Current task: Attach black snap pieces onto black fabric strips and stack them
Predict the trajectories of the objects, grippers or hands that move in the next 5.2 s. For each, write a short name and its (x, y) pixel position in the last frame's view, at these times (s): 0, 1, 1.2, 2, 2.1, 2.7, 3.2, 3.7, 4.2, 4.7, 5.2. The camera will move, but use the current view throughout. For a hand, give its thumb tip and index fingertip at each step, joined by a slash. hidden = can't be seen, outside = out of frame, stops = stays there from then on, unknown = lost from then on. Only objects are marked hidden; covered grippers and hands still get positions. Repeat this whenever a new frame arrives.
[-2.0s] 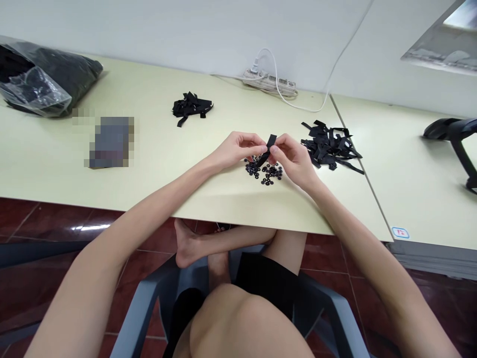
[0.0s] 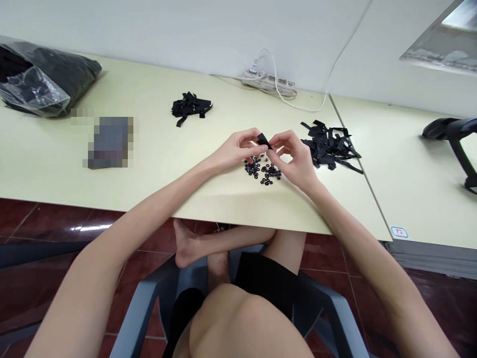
black fabric strip: (263, 140) (263, 139) (261, 140) (261, 143) (262, 143) (258, 136) (253, 126) (249, 122) (231, 132) (216, 121) (200, 110)
black fabric strip: hidden hidden hidden hidden hidden hidden hidden hidden (302, 146) (305, 148) (286, 155)
left hand: (273, 150)/(263, 149) (272, 147)/(260, 146) (272, 149)/(260, 149) (267, 145)/(259, 147) (266, 143)/(258, 145) (256, 134)/(253, 138) (250, 125)/(248, 130) (243, 120)/(243, 124) (232, 122)/(231, 118) (232, 126)/(233, 119) (210, 103)/(205, 101)
right hand: (265, 151)/(270, 147) (264, 150)/(267, 152) (264, 150)/(268, 153) (264, 150)/(269, 154) (265, 150)/(269, 153) (269, 150)/(269, 154) (282, 149)/(279, 147) (296, 148)/(291, 143) (300, 146)/(294, 144) (303, 148)/(292, 145) (282, 147)/(278, 143)

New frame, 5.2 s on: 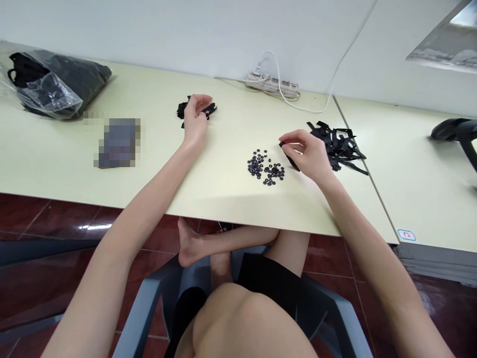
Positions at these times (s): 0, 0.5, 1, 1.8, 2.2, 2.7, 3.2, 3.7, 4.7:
black fabric strip: (204, 111) (198, 125) stops
black fabric strip: (288, 155) (284, 150) (274, 153) (271, 152) (265, 146) (254, 133) (255, 131) (253, 133) (255, 135)
black fabric strip: hidden hidden hidden (283, 169) (284, 164) (294, 155) (290, 170) (280, 170) (310, 163)
left hand: (214, 104)/(209, 102) (232, 120)/(235, 115) (267, 154)/(270, 148) (271, 151)/(265, 152) (263, 134)/(257, 137) (251, 118)/(248, 122) (257, 133)/(248, 126) (257, 135)/(250, 128) (256, 136)/(250, 131)
right hand: (284, 147)/(281, 143) (281, 144)/(279, 141) (270, 147)/(274, 150) (266, 148)/(271, 155) (271, 142)/(274, 153) (289, 134)/(290, 147) (282, 136)/(283, 144) (276, 167)/(276, 163) (300, 173)/(303, 167)

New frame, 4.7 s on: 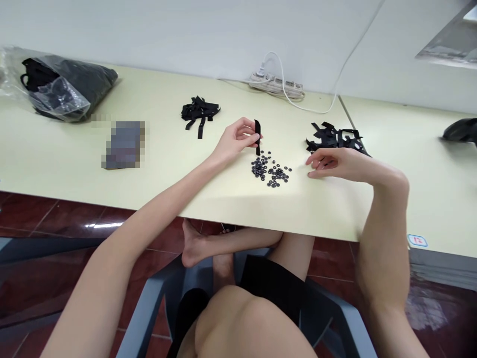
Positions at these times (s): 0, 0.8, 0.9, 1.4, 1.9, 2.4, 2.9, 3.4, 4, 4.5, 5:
black fabric strip: (258, 136) (262, 141) (261, 144) (260, 140) (262, 139) (266, 142) (264, 139) (265, 139) (267, 141) (266, 142) (268, 138)
small black snap piece: hidden (286, 161) (280, 153) (265, 136) (265, 140) (270, 138) hidden hidden hidden hidden hidden
left hand: (260, 137)/(253, 133) (265, 140)/(258, 137) (265, 140)/(258, 138) (263, 131)/(255, 135) (266, 133)/(257, 136) (270, 140)/(264, 137) (274, 134)/(262, 135) (274, 135)/(261, 134) (270, 139)/(269, 136) (272, 140)/(272, 137) (272, 133)/(265, 138)
right hand: (304, 175)/(307, 169) (283, 161)/(289, 162) (279, 155)/(283, 155) (261, 135)/(268, 133) (262, 141)/(269, 137) (269, 135)/(270, 137) (269, 134)/(262, 140) (268, 134)/(262, 142) (268, 133)/(266, 146) (269, 132)/(269, 146) (269, 128)/(268, 141)

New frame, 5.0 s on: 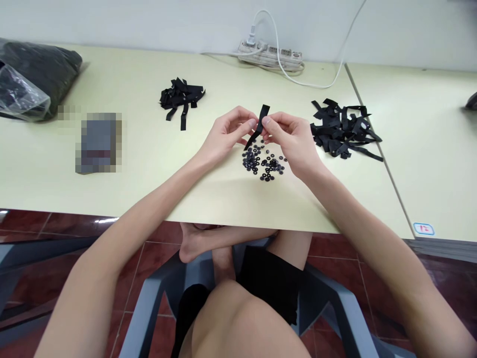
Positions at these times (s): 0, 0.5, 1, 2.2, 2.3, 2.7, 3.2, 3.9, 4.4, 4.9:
black fabric strip: (259, 126) (256, 129) (256, 127) (255, 130) (254, 131) (254, 129) (251, 131) (249, 123) stops
left hand: (263, 120)/(256, 125) (262, 130)/(255, 126) (260, 129)/(254, 124) (264, 129)/(256, 130) (264, 129)/(256, 131) (263, 128)/(255, 132) (256, 129)/(250, 133) (248, 124)/(246, 127) stops
right hand: (258, 115)/(260, 129) (256, 118)/(258, 130) (254, 124)/(254, 132) (252, 124)/(259, 129) (252, 124)/(259, 129) (253, 124)/(260, 127) (257, 129)/(259, 131) (258, 149)/(256, 152) (259, 152)/(255, 156) (258, 158)/(256, 158)

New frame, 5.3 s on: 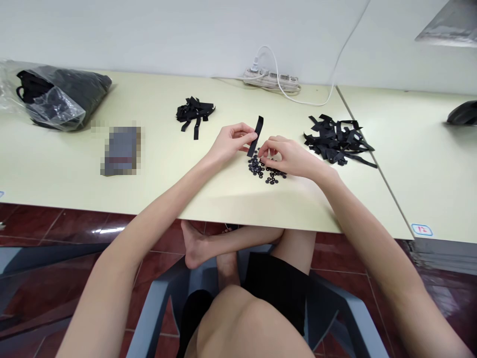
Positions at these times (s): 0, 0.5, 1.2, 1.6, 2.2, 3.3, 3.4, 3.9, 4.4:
black fabric strip: (256, 135) (256, 136) (260, 140) (260, 140) (260, 144) (261, 143) (260, 144) (261, 143) (262, 136)
left hand: (257, 136)/(253, 138) (256, 135)/(254, 138) (265, 138)/(259, 141) (266, 139)/(260, 142) (268, 137)/(262, 142) (262, 141)/(260, 142) (261, 141)/(260, 142) (260, 142)/(259, 143) (268, 135)/(262, 137)
right hand: (263, 161)/(260, 162) (263, 169)/(262, 169) (262, 138)/(265, 141) (261, 138)/(264, 140) (259, 137)/(264, 138) (260, 139)/(265, 140) (259, 140)/(265, 141) (257, 137)/(264, 140) (268, 125)/(267, 133)

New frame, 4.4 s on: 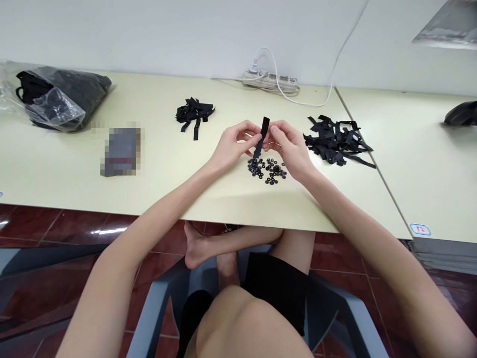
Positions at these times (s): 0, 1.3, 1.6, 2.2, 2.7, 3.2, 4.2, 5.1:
black fabric strip: (262, 136) (258, 139) (263, 136) (265, 130) (266, 128) (262, 128) (254, 117) hidden
left hand: (268, 136)/(262, 138) (265, 133)/(255, 131) (266, 132)/(258, 132) (267, 135)/(264, 130) (267, 132)/(261, 136) (262, 125)/(258, 122) (253, 113)/(246, 127) (194, 96)/(200, 102)
right hand: (268, 125)/(267, 133) (257, 142)/(264, 133) (262, 136)/(265, 136) (266, 131)/(273, 131) (270, 126)/(270, 126) (265, 132)/(270, 126) (286, 113)/(283, 122) (307, 134)/(312, 135)

